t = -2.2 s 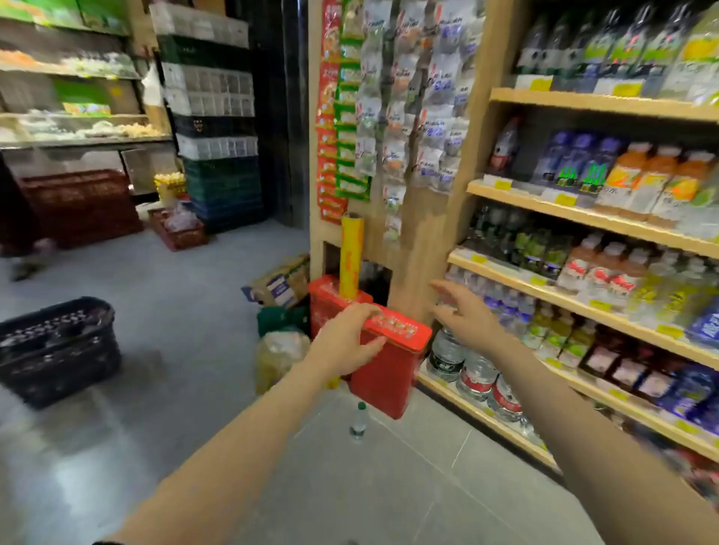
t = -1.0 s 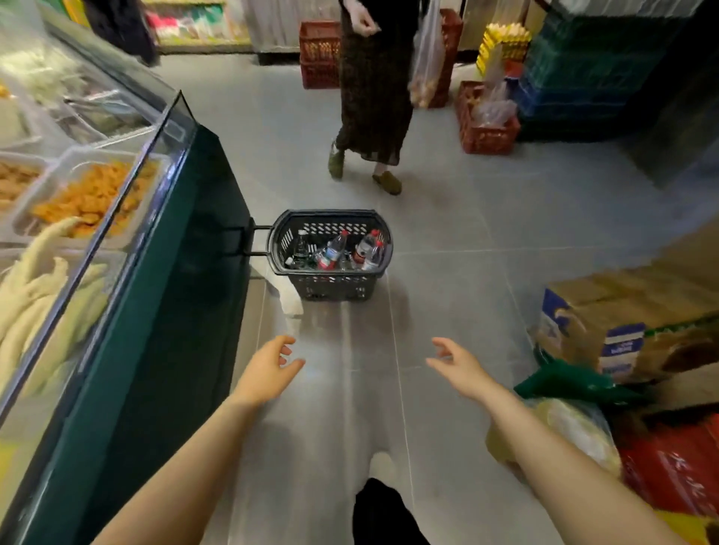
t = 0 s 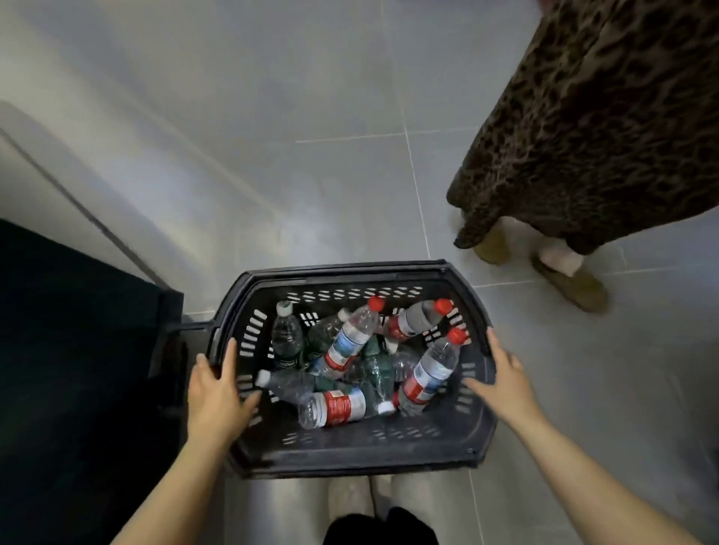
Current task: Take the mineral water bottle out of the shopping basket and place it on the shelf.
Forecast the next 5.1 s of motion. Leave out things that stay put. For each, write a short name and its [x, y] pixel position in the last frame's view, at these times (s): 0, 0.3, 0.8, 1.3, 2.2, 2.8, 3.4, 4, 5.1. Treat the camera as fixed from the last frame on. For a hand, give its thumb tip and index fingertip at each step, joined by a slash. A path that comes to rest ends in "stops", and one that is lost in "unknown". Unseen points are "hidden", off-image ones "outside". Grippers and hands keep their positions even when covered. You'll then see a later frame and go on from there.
black plastic shopping basket: [354, 369] [351, 373] [367, 410] [425, 479] outside outside hidden hidden hidden
red-capped water bottle: [430, 371] [432, 365] [452, 435] outside outside outside hidden hidden hidden
red-capped water bottle with landscape label: [349, 339] [351, 333] [373, 371] [462, 445] outside hidden hidden hidden hidden
red-capped water bottle: [416, 319] [415, 315] [448, 371] [548, 492] outside hidden hidden hidden hidden
left hand: [260, 393]/[227, 342] [245, 368]/[227, 313] [256, 369]/[260, 299] [333, 371]/[372, 305] outside outside unknown
right hand: [462, 379]/[490, 324] [458, 368]/[486, 315] [489, 430]/[531, 380] outside outside unknown

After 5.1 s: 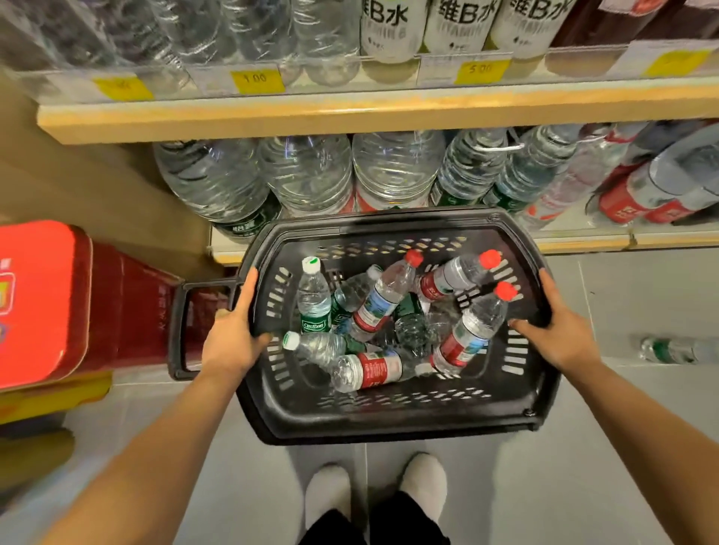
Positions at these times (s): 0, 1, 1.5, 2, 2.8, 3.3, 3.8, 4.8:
red-capped water bottle: [472, 330] [472, 322] [432, 284] [326, 309] [247, 201] hidden hidden hidden
red-capped water bottle with landscape label: [382, 298] [403, 271] [403, 271] [384, 295] [463, 201] hidden hidden hidden
left hand: [272, 334]/[251, 266] [395, 336]/[384, 283] [436, 334]/[418, 266] [344, 327]/[328, 304] [307, 253]/[245, 183] unknown
right hand: [510, 319]/[544, 266] [465, 313]/[490, 318] [417, 292]/[443, 271] [383, 288]/[407, 276] [443, 180]/[478, 104] unknown

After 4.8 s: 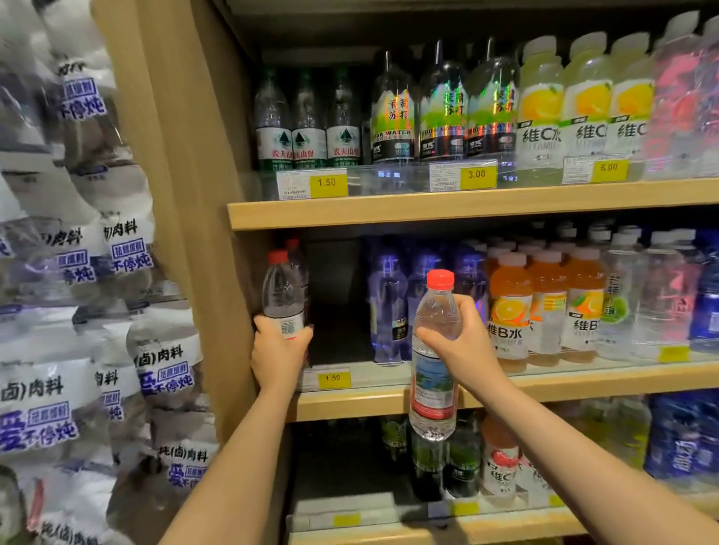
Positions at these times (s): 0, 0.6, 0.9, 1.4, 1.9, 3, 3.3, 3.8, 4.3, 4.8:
red-capped water bottle with landscape label: [435, 355] [379, 330] [345, 303] [332, 302] [329, 297] [331, 300] [320, 299] [317, 319] [317, 319] hidden
left hand: [310, 326]/[275, 324] [405, 392]/[378, 354] [353, 366]/[314, 322] [309, 375]/[268, 341] [309, 375]/[276, 343] [307, 380]/[277, 346] [308, 380]/[280, 347] [341, 420]/[328, 382] outside outside
right hand: [417, 328]/[432, 301] [360, 319]/[375, 281] [335, 339]/[343, 301] [317, 314]/[341, 295] [307, 325]/[324, 300] [317, 331]/[344, 295] [307, 330]/[334, 312] [361, 355]/[366, 325] outside outside

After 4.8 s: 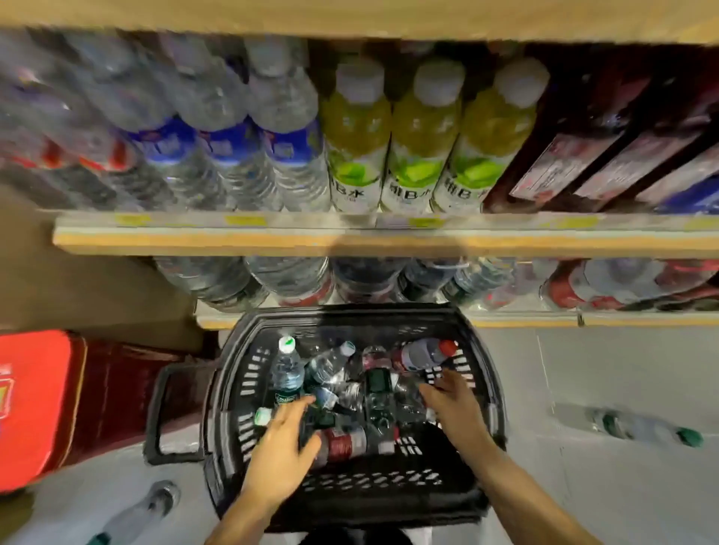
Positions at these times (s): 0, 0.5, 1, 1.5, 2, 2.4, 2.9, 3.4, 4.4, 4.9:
red-capped water bottle: [420, 355] [420, 353] [388, 370] [213, 487] outside outside [234, 539] outside hidden hidden
red-capped water bottle: hidden hidden hidden hidden hidden [333, 427] [337, 413] [344, 425] [55, 456] hidden
left hand: [319, 425]/[312, 386] [346, 449]/[340, 405] [392, 406]/[372, 349] [247, 491]/[216, 469] outside outside [254, 519]/[222, 521] outside unknown
right hand: [418, 387]/[430, 372] [416, 349]/[441, 354] [373, 383]/[382, 368] [345, 447]/[341, 400] [326, 474]/[298, 436] [342, 440]/[321, 396] [351, 434]/[367, 393] [334, 464]/[351, 409] unknown

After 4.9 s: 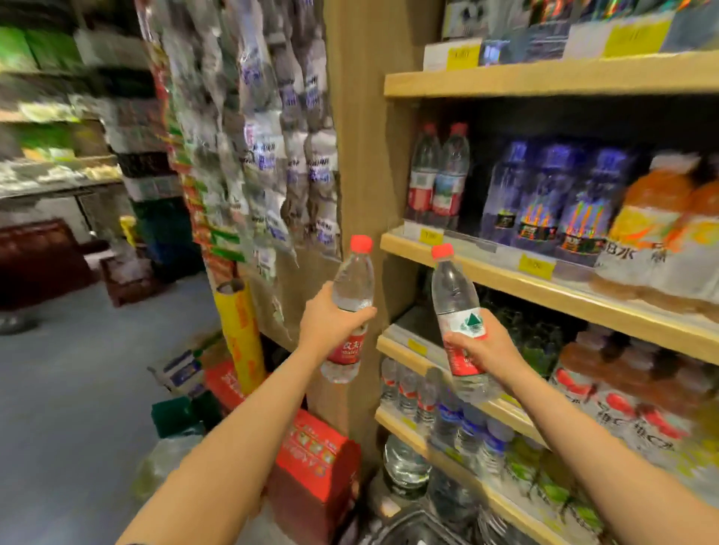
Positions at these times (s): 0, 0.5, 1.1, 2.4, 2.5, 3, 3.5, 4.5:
red-capped water bottle: [349, 310] [384, 195] [401, 163] [396, 166] stops
red-capped water bottle: [461, 323] [475, 226] [469, 203] [439, 166] [442, 173] [445, 174] [460, 174] [463, 179]
left hand: [375, 307]/[353, 288] [407, 198]/[391, 179] [424, 166]/[406, 154] [426, 203]/[421, 164] [429, 205]/[425, 166] [454, 211]/[443, 160] [474, 214]/[467, 151] [448, 202]/[449, 154]
right hand: [440, 338]/[456, 322] [454, 240]/[479, 218] [454, 220]/[475, 195] [426, 186]/[453, 169] [425, 191]/[456, 185] [460, 204]/[489, 191] [477, 233]/[505, 236] [491, 243]/[503, 241]

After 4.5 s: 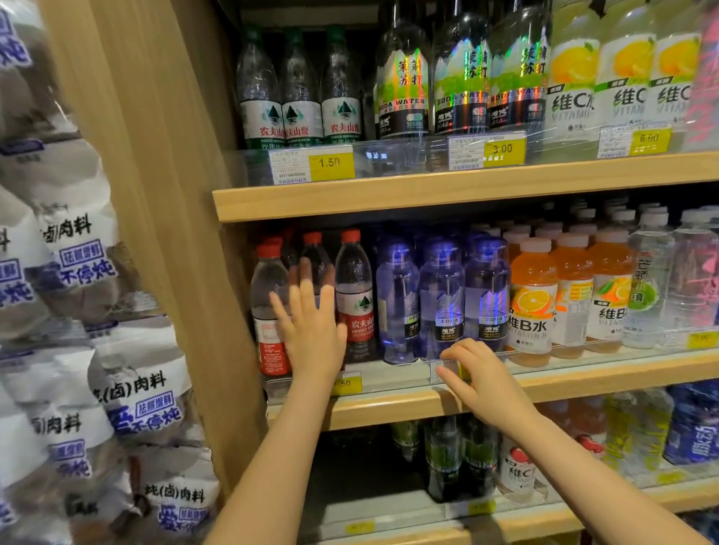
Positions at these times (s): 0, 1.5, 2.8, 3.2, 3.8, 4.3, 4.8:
left hand: [343, 327]/[327, 272] outside outside outside outside outside outside
right hand: [436, 366]/[436, 354] outside outside outside outside outside outside

